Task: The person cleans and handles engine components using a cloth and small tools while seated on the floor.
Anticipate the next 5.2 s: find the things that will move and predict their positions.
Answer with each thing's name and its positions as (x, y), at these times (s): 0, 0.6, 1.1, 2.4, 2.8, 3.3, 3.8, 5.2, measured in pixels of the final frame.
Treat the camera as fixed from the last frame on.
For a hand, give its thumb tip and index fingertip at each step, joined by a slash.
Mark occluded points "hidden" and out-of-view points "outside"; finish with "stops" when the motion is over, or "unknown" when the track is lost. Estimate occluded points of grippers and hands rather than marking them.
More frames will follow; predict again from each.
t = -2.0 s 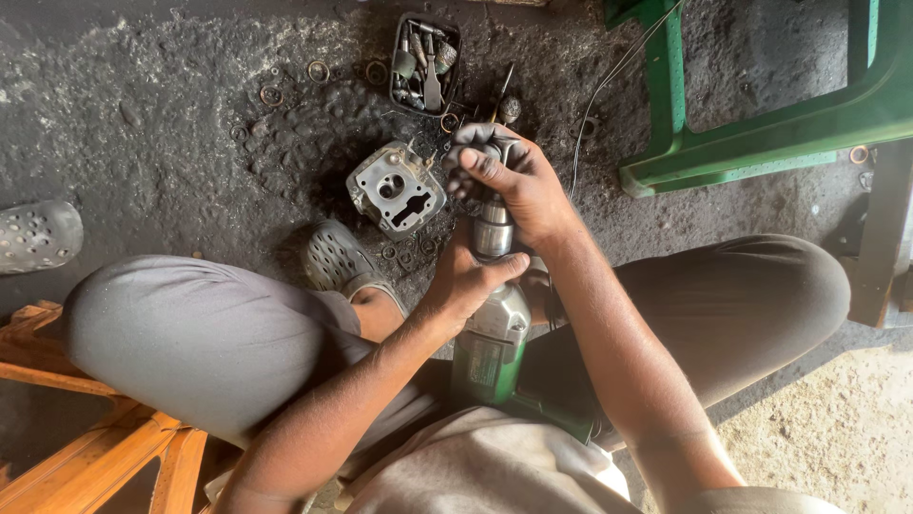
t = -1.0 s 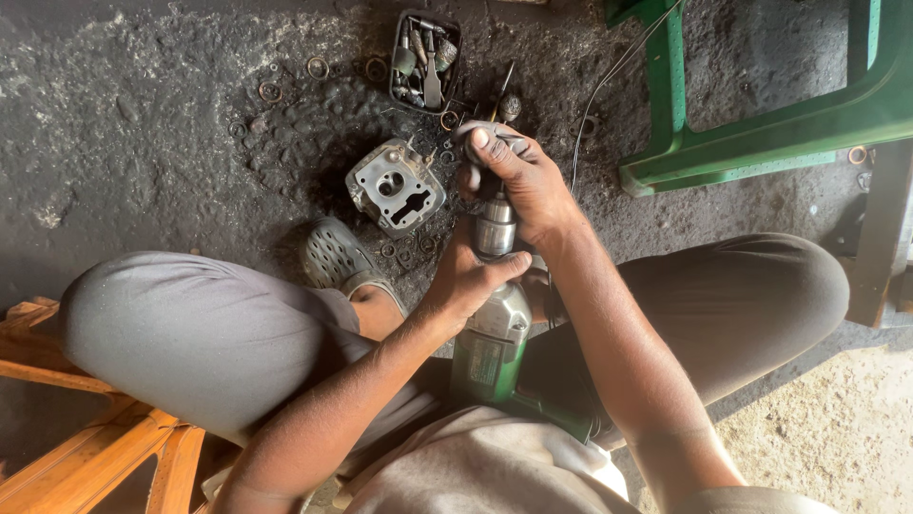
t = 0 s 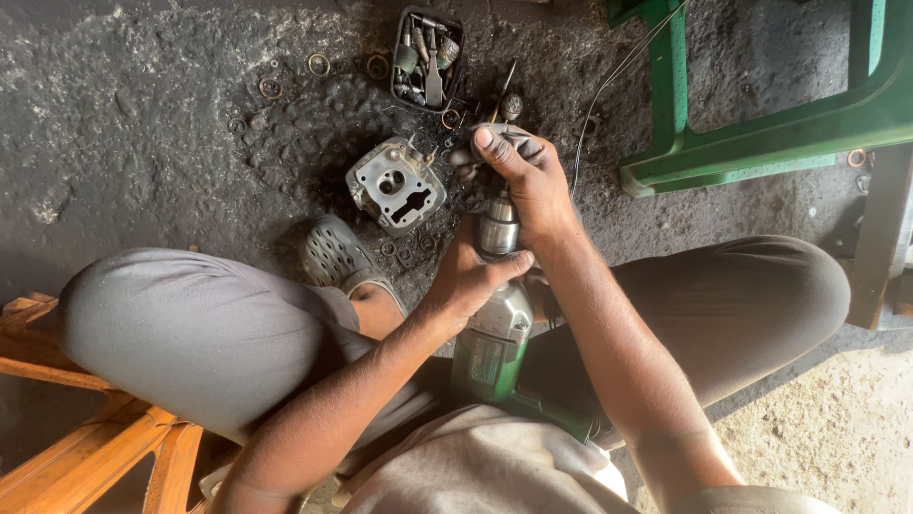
green and silver electric drill: (494, 328) (494, 328) (493, 330) (504, 337) (506, 327) (508, 344) (510, 352) (510, 355)
metal engine valve: hidden (504, 180) (509, 137) (524, 177) (527, 169) (533, 204) (537, 218) (537, 228)
folded gray emery cloth: (499, 134) (494, 127) (508, 132) (540, 118) (534, 113) (534, 138) (529, 143) hidden
left hand: (527, 261)/(509, 221) (527, 261)/(507, 215) (526, 265)/(515, 231) (528, 311)/(545, 287) (536, 296)/(534, 283) (538, 319)/(534, 303) (543, 327)/(533, 315) (539, 327)/(555, 262)
right hand: (484, 133)/(471, 138) (481, 141)/(478, 132) (489, 152)/(493, 140) (564, 126)/(535, 129) (550, 115)/(527, 125) (557, 148)/(537, 146) (560, 165)/(554, 171) (577, 176)/(564, 189)

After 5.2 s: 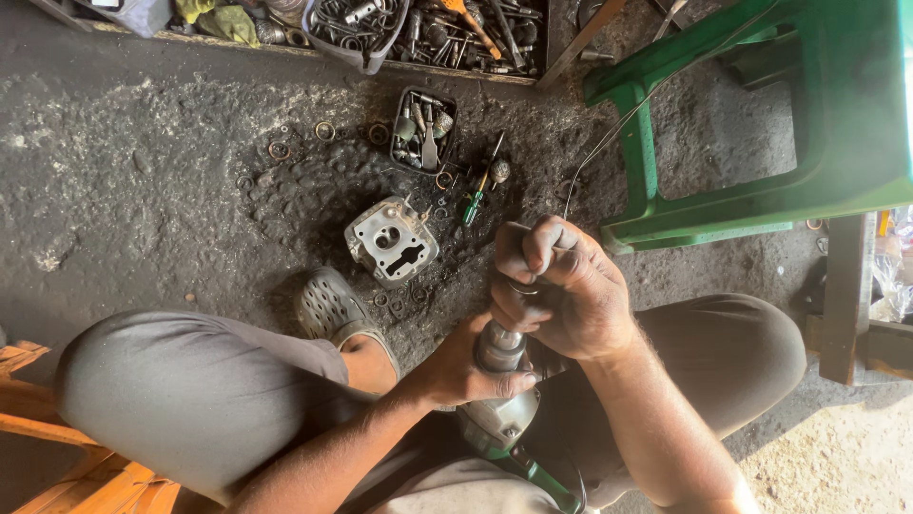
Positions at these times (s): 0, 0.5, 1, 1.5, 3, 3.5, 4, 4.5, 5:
metal engine valve: (524, 288) (522, 291) (520, 290) (519, 291) (510, 288) (508, 281) (509, 276) (506, 286) (505, 283)
left hand: (526, 385)/(541, 320) (527, 387)/(543, 324) (526, 390)/(540, 333) (523, 388)/(535, 334) (519, 381)/(524, 325) (518, 379)/(522, 320) (525, 380)/(529, 337) (524, 378)/(531, 318) (525, 374)/(530, 313)
right hand: (556, 256)/(544, 266) (549, 261)/(542, 271) (540, 262)/(530, 272) (551, 255)/(543, 269) (545, 275)/(515, 283) (545, 248)/(519, 263) (509, 247)/(504, 229) (498, 261)/(485, 252) (491, 252)/(482, 250)

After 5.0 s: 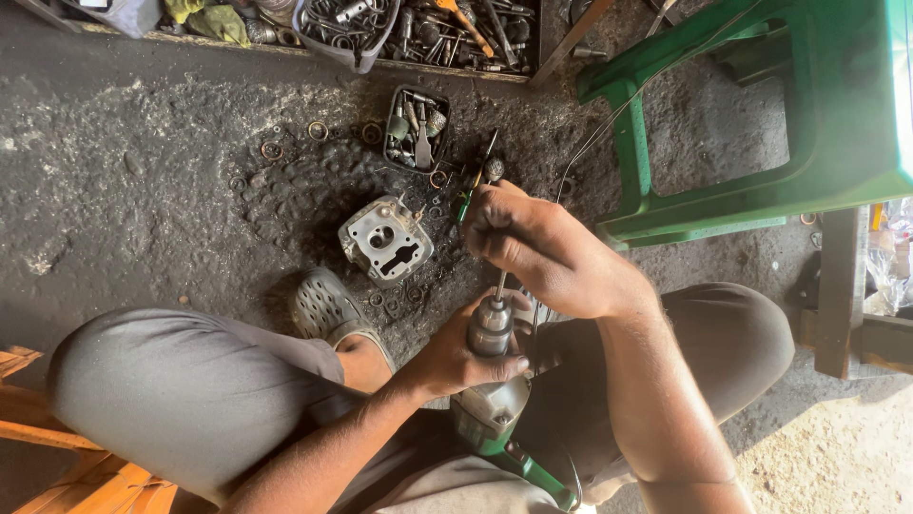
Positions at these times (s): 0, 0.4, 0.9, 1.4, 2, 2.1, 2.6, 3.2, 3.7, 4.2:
folded gray emery cloth: hidden hidden hidden hidden hidden hidden (521, 204) (517, 203) (505, 203) (496, 207)
left hand: (522, 370)/(527, 309) (521, 370)/(527, 311) (522, 381)/(529, 316) (525, 381)/(534, 318) (521, 375)/(527, 314) (520, 379)/(529, 319) (527, 390)/(537, 323) (524, 381)/(532, 319) stops
right hand: (487, 247)/(478, 245) (487, 249)/(484, 246) (507, 243)/(487, 236) (503, 248)/(495, 238) (498, 253)/(481, 244) (492, 255)/(482, 247) (560, 226)/(519, 241) (547, 226)/(536, 282) (532, 222)/(532, 276) (533, 216)/(536, 270)

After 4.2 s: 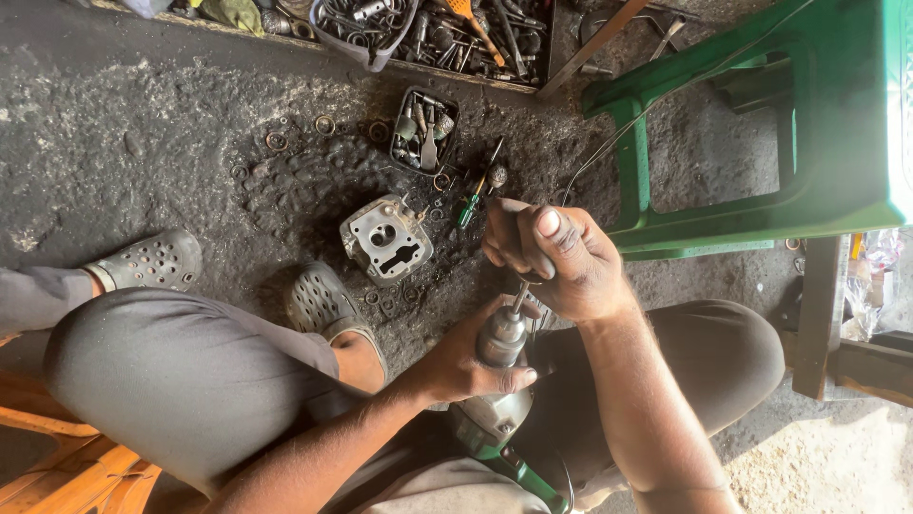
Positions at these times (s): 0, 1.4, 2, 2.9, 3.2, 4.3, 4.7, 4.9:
metal engine valve: (525, 284) (517, 267) (517, 270) (520, 270) (521, 268) (514, 277) stops
folded gray emery cloth: (515, 208) (554, 182) hidden hidden hidden (519, 230) stops
right hand: (553, 219)/(548, 274) (571, 227)/(550, 209) (552, 246)/(529, 261) (546, 247)/(526, 258) (544, 235)/(514, 238) (512, 243)/(501, 233) (510, 248)/(500, 234) (503, 249)/(496, 236)

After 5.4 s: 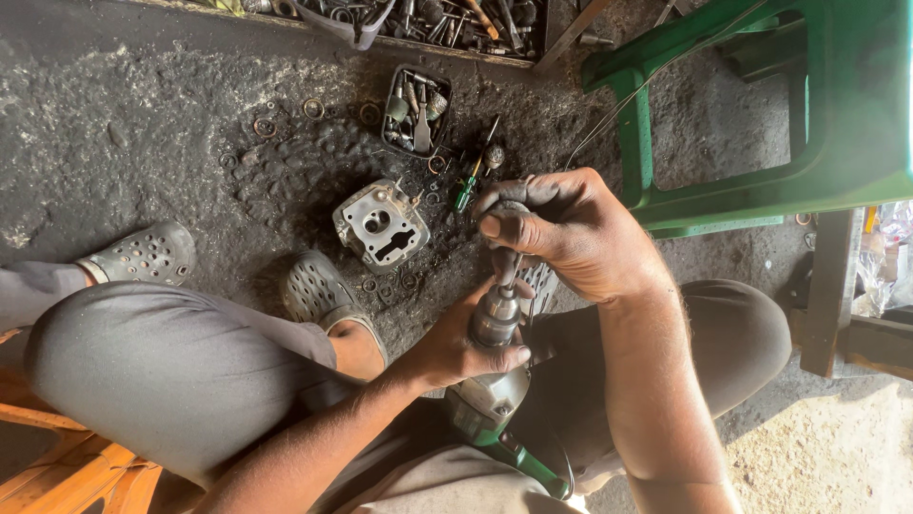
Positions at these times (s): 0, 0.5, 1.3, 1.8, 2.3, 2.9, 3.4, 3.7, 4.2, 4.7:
metal engine valve: (514, 263) (514, 258) (506, 258) (487, 264) (501, 265) (506, 233) (499, 249) (504, 233) stops
left hand: (524, 361)/(529, 294) (520, 360)/(523, 280) (516, 362)/(523, 303) (500, 357)/(509, 298) (505, 357)/(511, 295) (520, 347)/(524, 299) stops
right hand: (499, 230)/(487, 213) (508, 223)/(493, 212) (473, 222)/(477, 220) (423, 146)/(421, 131) (421, 120)/(421, 126) (541, 247)/(508, 220) (509, 261)/(490, 229) (525, 242)/(539, 189) (532, 251)/(524, 230) (511, 264)/(502, 212)

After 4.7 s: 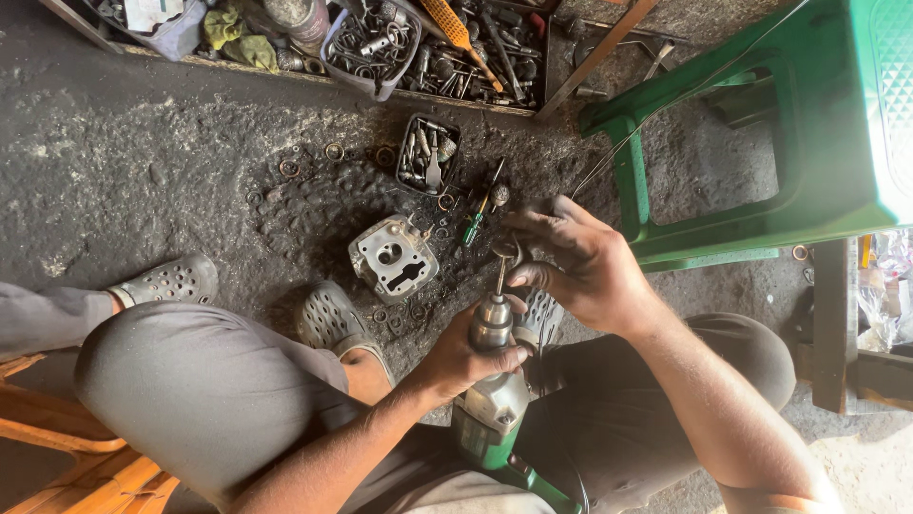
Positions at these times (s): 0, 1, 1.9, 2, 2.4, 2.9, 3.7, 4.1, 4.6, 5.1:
metal engine valve: (505, 253) (506, 257) (499, 253) (505, 250) (500, 250) (503, 243) (490, 227) stops
left hand: (521, 359)/(522, 316) (523, 360)/(521, 316) (526, 346)/(509, 304) (524, 349)/(510, 302) (521, 353)/(507, 311) (518, 352)/(507, 304) (514, 342)/(503, 300) (517, 341)/(502, 296) (511, 341)/(494, 301) (510, 341)/(495, 301)
right hand: (514, 280)/(505, 233) (522, 265)/(502, 244) (503, 258)/(498, 245) (509, 256)/(502, 241) (502, 250)/(501, 240) (505, 259)/(485, 246) (486, 244)/(472, 243) (489, 237)/(470, 235) (479, 252)/(473, 255) (475, 254)/(481, 271)

